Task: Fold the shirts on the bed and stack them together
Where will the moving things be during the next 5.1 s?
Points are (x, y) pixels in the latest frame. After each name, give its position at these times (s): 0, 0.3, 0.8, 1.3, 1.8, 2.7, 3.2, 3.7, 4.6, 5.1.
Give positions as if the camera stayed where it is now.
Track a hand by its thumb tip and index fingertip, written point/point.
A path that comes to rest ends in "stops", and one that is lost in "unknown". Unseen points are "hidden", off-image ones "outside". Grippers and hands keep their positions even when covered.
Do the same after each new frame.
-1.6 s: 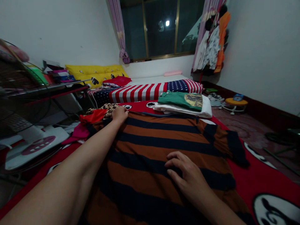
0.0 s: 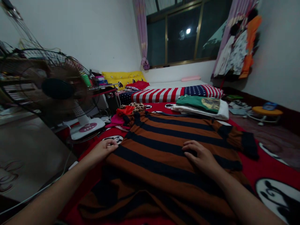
brown and navy striped shirt: (171, 152) (174, 153) (171, 149) (171, 149) (173, 156) (168, 153) (170, 151) (163, 140) (163, 140) (164, 136)
left hand: (121, 146)/(117, 148) (124, 150)/(123, 147) (180, 133)/(177, 125) stops
right hand: (186, 152)/(183, 151) (186, 153)/(182, 151) (187, 153)/(183, 150) (202, 143)/(199, 142) (236, 127)/(242, 131) (243, 186)/(245, 191) (265, 202)/(271, 207) (222, 174)/(221, 175) (172, 126)/(174, 126) (172, 128)/(173, 128)

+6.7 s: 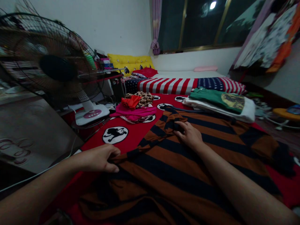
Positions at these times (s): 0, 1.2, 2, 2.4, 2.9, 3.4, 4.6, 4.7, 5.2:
brown and navy striped shirt: (187, 159) (204, 152) (203, 153) (202, 152) (201, 150) (199, 145) (204, 160) stops
left hand: (118, 170)/(114, 165) (185, 128)/(185, 117) (185, 137)/(185, 127) (188, 135)/(187, 126) stops
right hand: (176, 130)/(176, 123) (194, 121)/(194, 120) (172, 128)/(176, 121) (190, 125)/(191, 121) (191, 114)/(190, 112) (170, 107)/(170, 106) (254, 131)/(258, 128) (266, 140)/(276, 141) (280, 140)/(279, 144)

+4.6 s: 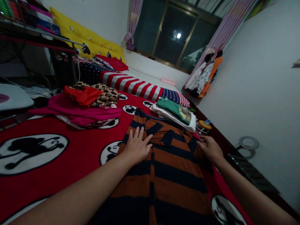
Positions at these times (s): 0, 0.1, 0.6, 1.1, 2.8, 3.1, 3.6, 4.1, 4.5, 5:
brown and navy striped shirt: (162, 166) (161, 165) (161, 166) (152, 174) (143, 164) (144, 157) stops
left hand: (151, 144)/(152, 135) (151, 144)/(151, 134) (153, 145)/(151, 134) (148, 132)/(144, 121) (141, 124)/(143, 119) (143, 129)/(146, 123) (142, 131)/(147, 126) (139, 125)/(141, 126) (132, 120)/(134, 116) (146, 130)/(144, 120)
right hand: (196, 140)/(198, 137) (201, 147)/(204, 147) (208, 147)/(206, 149) (162, 128)/(161, 118) (166, 199)/(156, 194) (165, 119)/(163, 119) (154, 121)/(153, 121) (154, 126)/(152, 126) (154, 120)/(152, 119) (167, 122)/(166, 123)

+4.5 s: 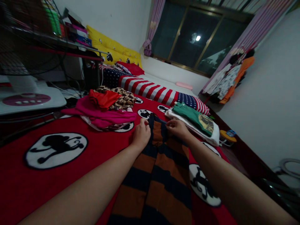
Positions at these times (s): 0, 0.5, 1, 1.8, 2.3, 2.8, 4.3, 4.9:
brown and navy striped shirt: (158, 167) (158, 168) (153, 177) (153, 177) (153, 177) (157, 205) (151, 166) (145, 167)
left hand: (148, 126)/(149, 122) (160, 137)/(159, 126) (162, 138)/(159, 128) (135, 157)/(147, 150) outside outside (183, 165)/(183, 162) (194, 144)/(181, 141)
right hand: (170, 127)/(168, 125) (184, 130)/(183, 131) (170, 138)/(170, 129) (193, 219)/(181, 198) outside unknown

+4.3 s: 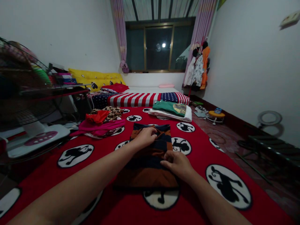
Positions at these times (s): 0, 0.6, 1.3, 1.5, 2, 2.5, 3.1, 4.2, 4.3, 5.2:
brown and navy striped shirt: (149, 155) (143, 157) (144, 157) (144, 157) (145, 156) (144, 156) (143, 158) (151, 153) (152, 154) (160, 157)
left hand: (157, 137)/(159, 136) (160, 122)/(154, 124) (153, 130)/(153, 126) (145, 135)/(145, 134) (142, 129)/(141, 128) (142, 122)/(145, 122) (166, 134)/(161, 132) (156, 164)/(161, 162) (154, 170)/(160, 167) (156, 187)/(168, 173)
right hand: (162, 162)/(165, 163) (164, 165)/(164, 164) (166, 165)/(165, 164) (165, 165)/(165, 164) (165, 165)/(165, 164) (165, 165)/(165, 164) (164, 165)/(165, 164) (168, 154)/(168, 156) (169, 151)/(169, 153) (174, 134)/(175, 135)

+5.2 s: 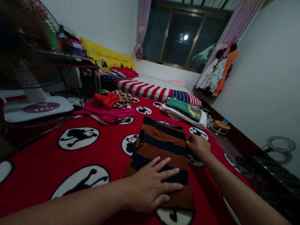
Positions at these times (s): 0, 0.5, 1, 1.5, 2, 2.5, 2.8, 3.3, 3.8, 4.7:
brown and navy striped shirt: (162, 156) (163, 153) (158, 158) (159, 158) (160, 158) (160, 158) (159, 158) (157, 159) (157, 158) (156, 151)
left hand: (170, 201)/(185, 188) (167, 172)/(173, 169) (145, 138)/(147, 130) (145, 142)/(152, 144) (145, 142)/(151, 145) (145, 137)/(145, 128) (147, 128)/(143, 123) (152, 120)/(153, 115) (152, 126)/(150, 120) (153, 127)/(153, 121)
right hand: (188, 140)/(188, 141) (159, 129)/(156, 123) (161, 129)/(158, 122) (166, 139)/(164, 141) (160, 136)/(160, 137) (163, 124)/(164, 116) (167, 128)/(166, 125) (170, 127)/(167, 124) (181, 134)/(183, 133) (166, 131)/(169, 125)

